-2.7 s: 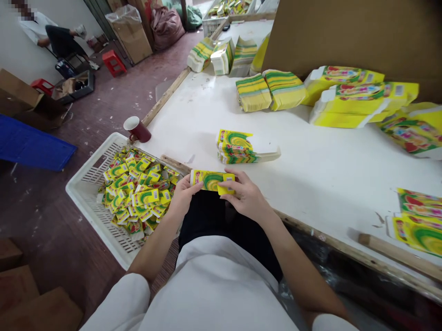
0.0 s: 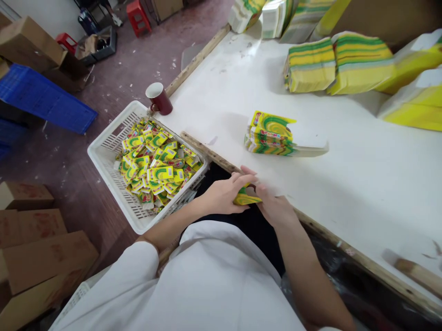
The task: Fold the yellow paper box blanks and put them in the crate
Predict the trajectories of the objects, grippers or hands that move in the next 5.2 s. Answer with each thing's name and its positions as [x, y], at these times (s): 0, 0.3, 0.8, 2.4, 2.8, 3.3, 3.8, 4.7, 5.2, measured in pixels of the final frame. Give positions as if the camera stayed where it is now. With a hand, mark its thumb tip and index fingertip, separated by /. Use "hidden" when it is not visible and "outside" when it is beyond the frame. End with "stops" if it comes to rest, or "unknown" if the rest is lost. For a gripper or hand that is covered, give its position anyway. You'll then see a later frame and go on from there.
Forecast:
yellow paper box: [246, 195] [242, 186] [241, 170] hidden hidden hidden hidden hidden hidden
stack of flat yellow box blanks: [276, 136] [276, 136] [276, 136] [271, 135] [261, 146] [266, 149] [274, 145] stops
yellow paper box: hidden hidden hidden hidden hidden hidden [271, 136] [243, 170] [244, 159]
left hand: [248, 210]/[258, 182] [241, 202]/[248, 173] [239, 176]/[220, 151] [151, 173]/[142, 170] [170, 150]/[163, 140] [249, 165]/[253, 145] [257, 154]/[241, 126] [241, 168]/[235, 156] [231, 160]/[235, 157]
right hand: [259, 183]/[243, 167] [243, 194]/[235, 178] [251, 181]/[248, 169] [272, 152]/[276, 116] [262, 164]/[264, 132] [271, 167]/[270, 151] [279, 151]/[284, 136] [253, 179]/[247, 169] [250, 171]/[247, 162]

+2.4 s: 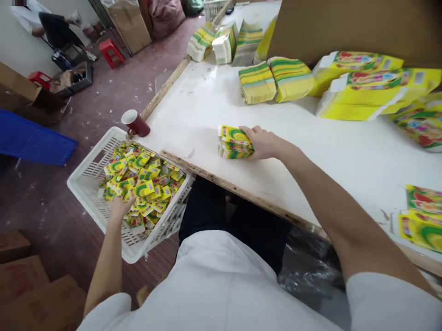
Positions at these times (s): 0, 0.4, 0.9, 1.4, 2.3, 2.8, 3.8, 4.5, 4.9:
stack of flat yellow box blanks: [238, 143] [231, 155] [232, 158] [235, 154] stops
yellow paper box: hidden hidden hidden [234, 145] [199, 185] [205, 171] [213, 195] [210, 195] [213, 187]
left hand: [137, 196]/[127, 195] [150, 171]/[143, 163] [224, 173]/[223, 155] [226, 163]/[209, 142] [210, 179]/[206, 169] [202, 173]/[207, 169] [223, 206]/[223, 179] [212, 203]/[216, 177] [211, 198]/[219, 176]
right hand: [243, 158]/[239, 127] [236, 170]/[231, 142] [242, 172]/[238, 158] [245, 158]/[246, 144] [224, 187]/[218, 179] [220, 180]/[218, 173] [218, 189]/[210, 174] [217, 206]/[208, 198] [219, 198]/[210, 192]

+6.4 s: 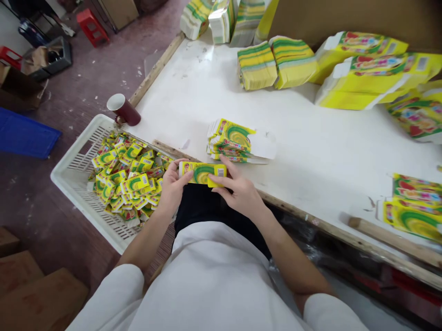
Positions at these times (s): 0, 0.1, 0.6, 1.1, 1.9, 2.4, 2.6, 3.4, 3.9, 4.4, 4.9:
yellow paper box: [203, 173] [202, 173] [208, 180] [157, 169] stops
yellow paper box: hidden hidden hidden [238, 133] [210, 173] [217, 183] [221, 191] [208, 176] [204, 175] [208, 175] hidden
left hand: [196, 171]/[188, 163] [196, 172]/[187, 163] [205, 179]/[200, 172] [139, 165]/[118, 154] [201, 167]/[200, 164] [222, 197]/[216, 163] [219, 201]/[224, 181] [201, 170]/[193, 162] [195, 168]/[189, 164] [200, 171]/[195, 166] [125, 163]/[113, 157]
right hand: [216, 186]/[209, 179] [215, 187]/[207, 181] [218, 165]/[214, 165] [244, 150]/[247, 136] [219, 176]/[216, 174] [225, 187]/[240, 151] [219, 185]/[208, 166] [218, 189]/[209, 180] [215, 188]/[208, 182] [216, 183]/[222, 165] [243, 152]/[248, 133]

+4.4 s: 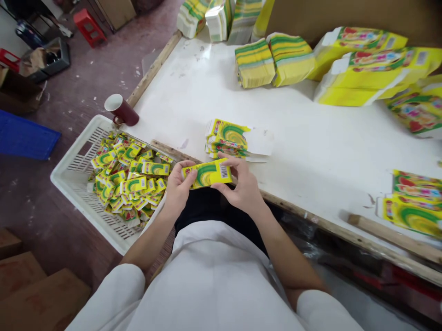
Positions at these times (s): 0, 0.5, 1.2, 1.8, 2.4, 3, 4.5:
yellow paper box: hidden [232, 133] [194, 171] [210, 179] [214, 180] [212, 176] [204, 172]
left hand: [198, 170]/[194, 165] [125, 164]/[113, 158] [181, 165]/[200, 157] [215, 202]/[212, 160] [215, 191]/[211, 170] [218, 185]/[194, 153] [197, 167]/[185, 154]
right hand: [215, 182]/[220, 164] [242, 150]/[247, 131] [197, 198]/[202, 177] [219, 183]/[210, 180] [227, 176]/[209, 159] [224, 177]/[216, 158] [215, 183]/[208, 174]

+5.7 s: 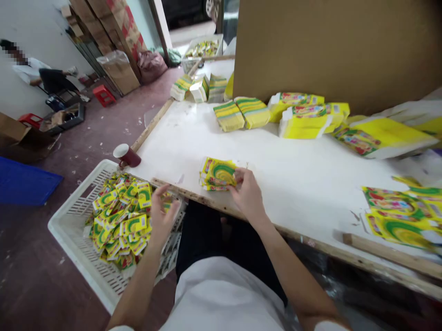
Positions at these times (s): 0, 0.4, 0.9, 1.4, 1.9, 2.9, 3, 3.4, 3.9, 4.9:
yellow paper box: [221, 170] [185, 202] [206, 198] [213, 214] [204, 206] [200, 203] [203, 201] hidden hidden hidden
yellow paper box: hidden hidden hidden hidden hidden hidden hidden [221, 169] [203, 188] [205, 204]
left hand: [178, 201]/[167, 187] [176, 194]/[188, 192] [182, 203]/[185, 186] [216, 225]/[212, 196] [208, 210]/[189, 185] [189, 198]/[176, 185] [194, 199]/[182, 186] [133, 197]/[121, 190] [197, 201]/[190, 182] [211, 222]/[203, 192]
right hand: [229, 185]/[233, 172] [191, 231]/[195, 204] [221, 198]/[209, 195] [214, 203]/[207, 187] [216, 207]/[203, 194] [211, 213]/[205, 207] [212, 209]/[209, 197] [226, 188]/[228, 171] [220, 201]/[219, 191] [208, 217]/[204, 201]

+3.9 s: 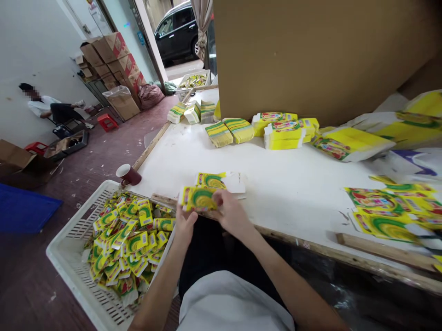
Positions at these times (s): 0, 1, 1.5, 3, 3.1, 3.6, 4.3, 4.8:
yellow paper box: [200, 199] [202, 212] [210, 220] [199, 208] [200, 207] [202, 209] [208, 209] [110, 219]
left hand: [195, 210]/[188, 194] [209, 231]/[200, 202] [212, 231]/[210, 211] [187, 205]/[176, 198] [189, 206]/[177, 199] [196, 210]/[183, 197] [205, 214]/[193, 199] [125, 214]/[120, 209]
right hand: [217, 211]/[215, 201] [206, 225]/[201, 209] [208, 219]/[199, 201] [211, 216]/[204, 208] [210, 215]/[203, 206] [213, 216]/[206, 208] [212, 203]/[214, 196] [223, 190]/[221, 180]

